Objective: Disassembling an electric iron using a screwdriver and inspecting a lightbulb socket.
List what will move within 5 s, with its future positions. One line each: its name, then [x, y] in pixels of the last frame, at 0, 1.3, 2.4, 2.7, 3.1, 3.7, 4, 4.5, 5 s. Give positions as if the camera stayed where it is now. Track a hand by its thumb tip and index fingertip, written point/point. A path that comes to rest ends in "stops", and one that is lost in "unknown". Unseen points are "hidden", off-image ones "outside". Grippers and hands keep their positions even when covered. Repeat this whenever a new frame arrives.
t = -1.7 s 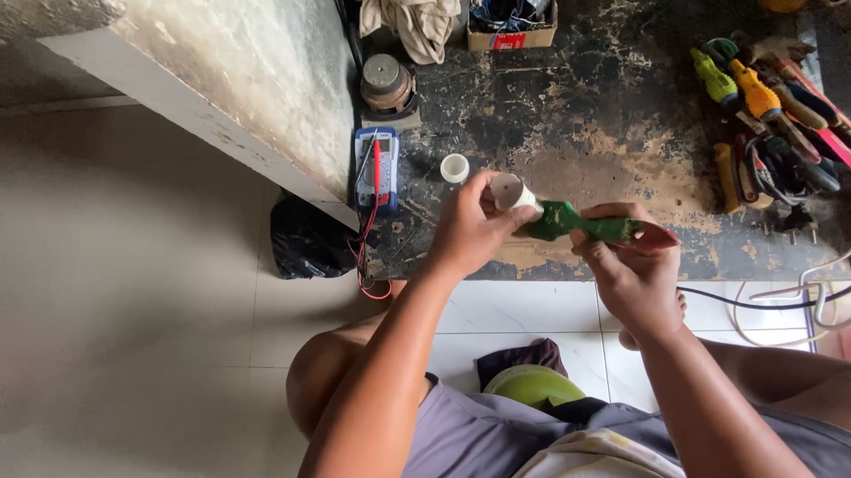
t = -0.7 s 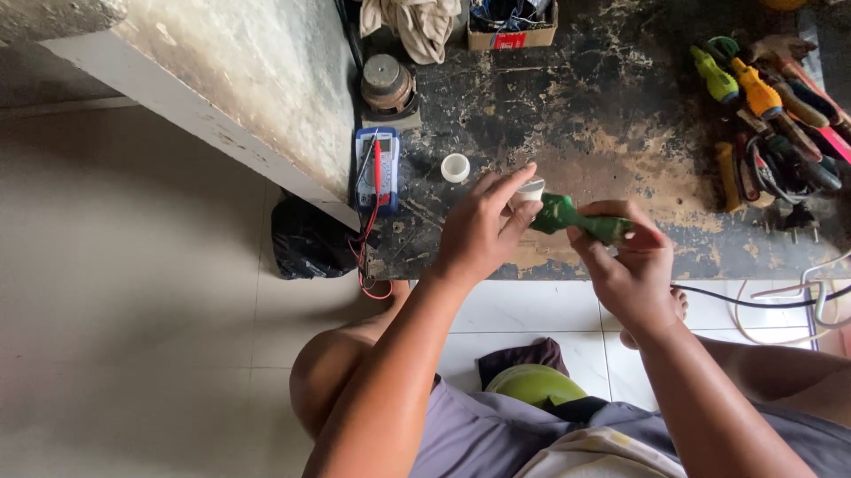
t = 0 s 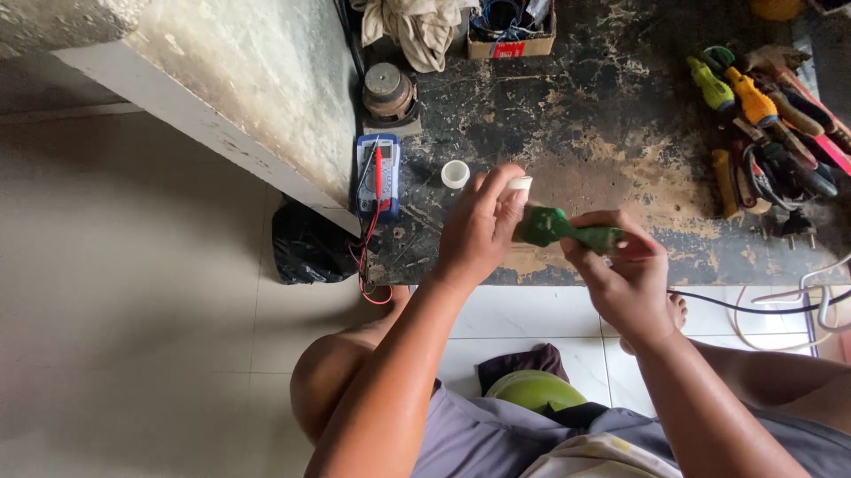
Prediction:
green paintbrush with red tip: [574, 231] [593, 227] [584, 231] [582, 230] [584, 230] [585, 230] [589, 223] [599, 232] [595, 226]
left hand: [519, 193]/[524, 170] [510, 190]/[507, 187] [510, 190]/[507, 169] [519, 198]/[506, 166] [529, 203]/[505, 180] [536, 209]/[525, 192] [535, 210]/[528, 188] [534, 206]/[529, 187] [527, 210]/[528, 189]
right hand: [561, 244]/[572, 227] [581, 230]/[592, 215] [573, 237]/[584, 225] [575, 237]/[582, 227] [571, 237]/[584, 222] [571, 236]/[585, 222] [576, 230]/[586, 217] stops

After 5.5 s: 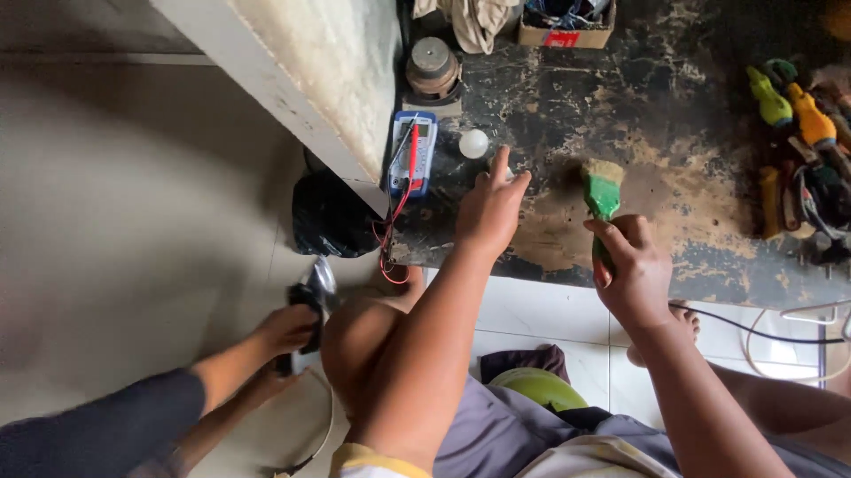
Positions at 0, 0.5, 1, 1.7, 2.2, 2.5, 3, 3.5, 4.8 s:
green paintbrush with red tip: [602, 206] [614, 204] [607, 182] [599, 178] [599, 178] [599, 178] [626, 187] [664, 183] [664, 183]
white lightbulb socket base: [500, 174] outside stops
white lightbulb dome: [473, 143] [473, 143] [473, 143] [435, 127] outside outside outside stops
black and chrome electric iron: [310, 308] [310, 308] [348, 342] [348, 337] [362, 357] [317, 373] [310, 270] [601, 154] [520, 175]
left hand: [508, 203]/[522, 181] [444, 192]/[433, 170] [371, 362]/[336, 344] [354, 347]/[330, 333] [356, 358]/[350, 366] [307, 378]/[295, 380] [288, 289]/[256, 263] [636, 143]/[616, 94] [523, 135]/[516, 139]
right hand: [606, 249]/[587, 223] [612, 256]/[601, 226] [614, 241]/[593, 187] [468, 144]/[449, 125] [572, 2]/outside [554, 1]/outside [641, 200]/[595, 183] [589, 304]/[552, 228] [641, 233]/[602, 232]

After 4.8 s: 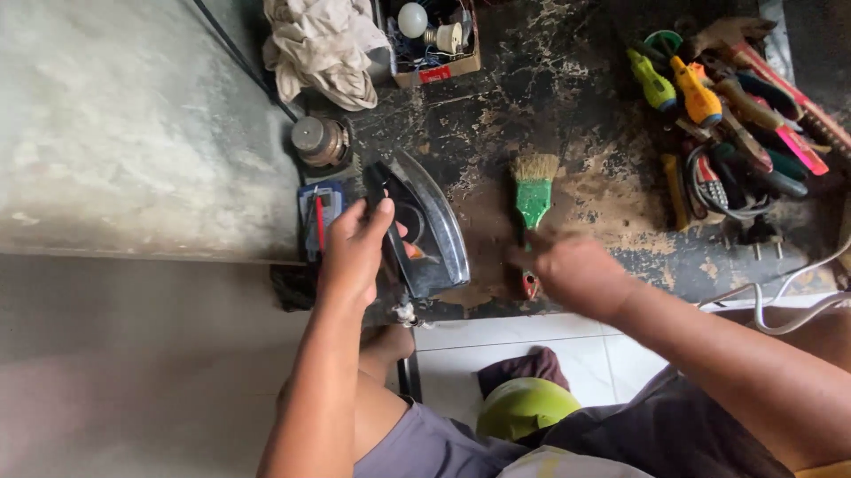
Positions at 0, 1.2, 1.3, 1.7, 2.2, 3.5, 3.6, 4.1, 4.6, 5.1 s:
green paintbrush with red tip: [533, 215] [545, 221] [513, 222] [527, 216] [535, 201] [533, 189] stops
black and chrome electric iron: [418, 226] [441, 187] stops
left hand: [390, 203]/[393, 202] [431, 213]/[423, 219] [452, 248]/[431, 257] [419, 258]/[429, 266] [394, 248]/[388, 234] [370, 239]/[372, 235] [371, 238]/[375, 234] [408, 259]/[403, 244] [403, 256]/[400, 251] [438, 250]/[433, 229]
right hand: [546, 257]/[512, 261] [542, 229]/[538, 226] [525, 234]/[517, 228] [526, 232]/[518, 212] [538, 216]/[520, 208] [557, 220]/[528, 207] stops

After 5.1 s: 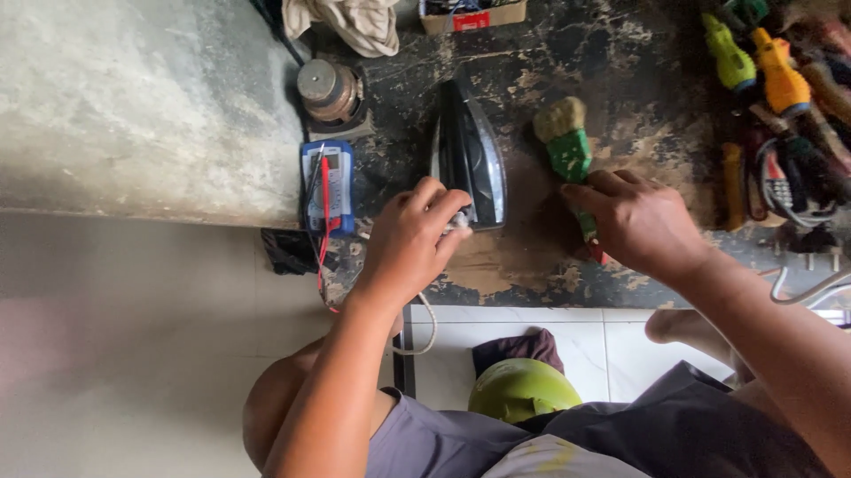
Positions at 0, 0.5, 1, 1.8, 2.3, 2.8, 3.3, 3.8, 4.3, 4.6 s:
black and chrome electric iron: [467, 157] [473, 146] [480, 140] [479, 140] [481, 145] stops
orange-yellow screwdriver: [781, 74] [781, 74] [768, 61] [600, 218] [717, 187] [697, 197] stops
red and black screwdriver: [775, 182] [775, 182] [775, 182] [775, 182] [775, 182] [775, 182] [775, 182] [771, 192] [766, 202] [752, 253]
left hand: [465, 230]/[464, 207] [479, 201]/[473, 194] [500, 188]/[490, 182] [494, 184]/[491, 177] stops
right hand: [596, 208]/[567, 187] [650, 157]/[609, 148] [770, 85]/[802, 94] [608, 259]/[613, 241] [700, 208]/[754, 203] [766, 211]/[778, 204] [814, 207]/[850, 209] [789, 208]/outside [778, 245]/[847, 231] [743, 282]/[777, 273]

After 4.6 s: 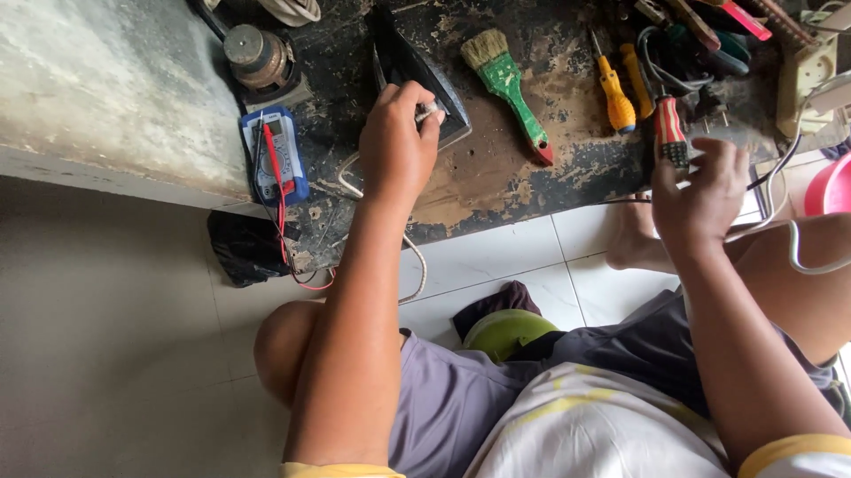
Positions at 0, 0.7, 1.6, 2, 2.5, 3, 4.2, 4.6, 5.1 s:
red and black screwdriver: [672, 130] [590, 255] [509, 231] [504, 211] [494, 208] [489, 209] [497, 204] stops
left hand: [437, 113]/[429, 104] [422, 113]/[423, 91] [412, 132]/[397, 89] [442, 111]/[437, 100] [440, 106]/[437, 100] stops
right hand: [672, 164]/[696, 147] [602, 282]/[596, 267] [507, 247]/[516, 241] [502, 229]/[509, 221] [496, 221]/[492, 223] [482, 228]/[490, 218] [495, 220]/[499, 208] [490, 223]/[495, 215] [504, 218]/[487, 217]

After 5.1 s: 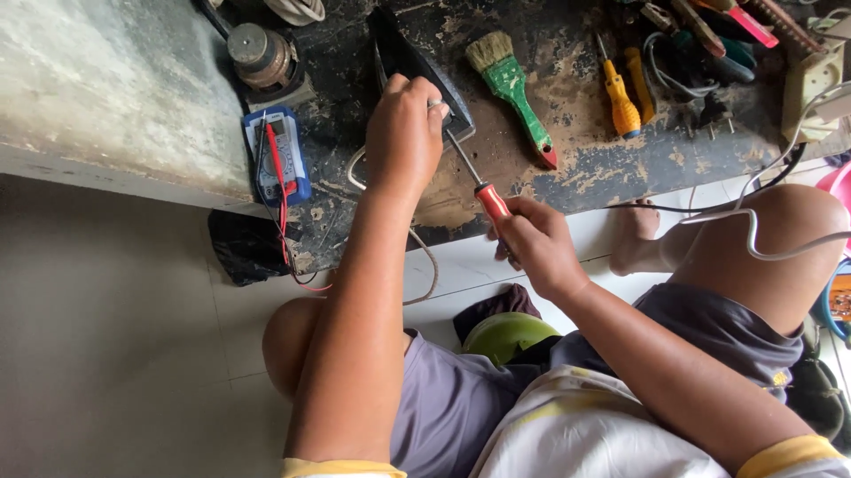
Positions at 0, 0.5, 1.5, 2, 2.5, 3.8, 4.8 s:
green paintbrush with red tip: [512, 93] [512, 93] [512, 93] [512, 95] [572, 66] stops
red and black screwdriver: [496, 208] [499, 208] [494, 214] [540, 154] [527, 186] [500, 211] [492, 215]
left hand: [439, 106]/[436, 101] [438, 106]/[436, 102] [433, 132]/[429, 111] [432, 136]/[428, 119] [427, 137]/[420, 121] [462, 143]/[460, 150] [467, 147]/[470, 152]
right hand: [504, 222]/[487, 220] [494, 228]/[497, 198] [500, 225]/[504, 197] [533, 170]/[539, 143] [514, 186]/[527, 174] [500, 223]/[498, 201] [506, 210]/[500, 188]

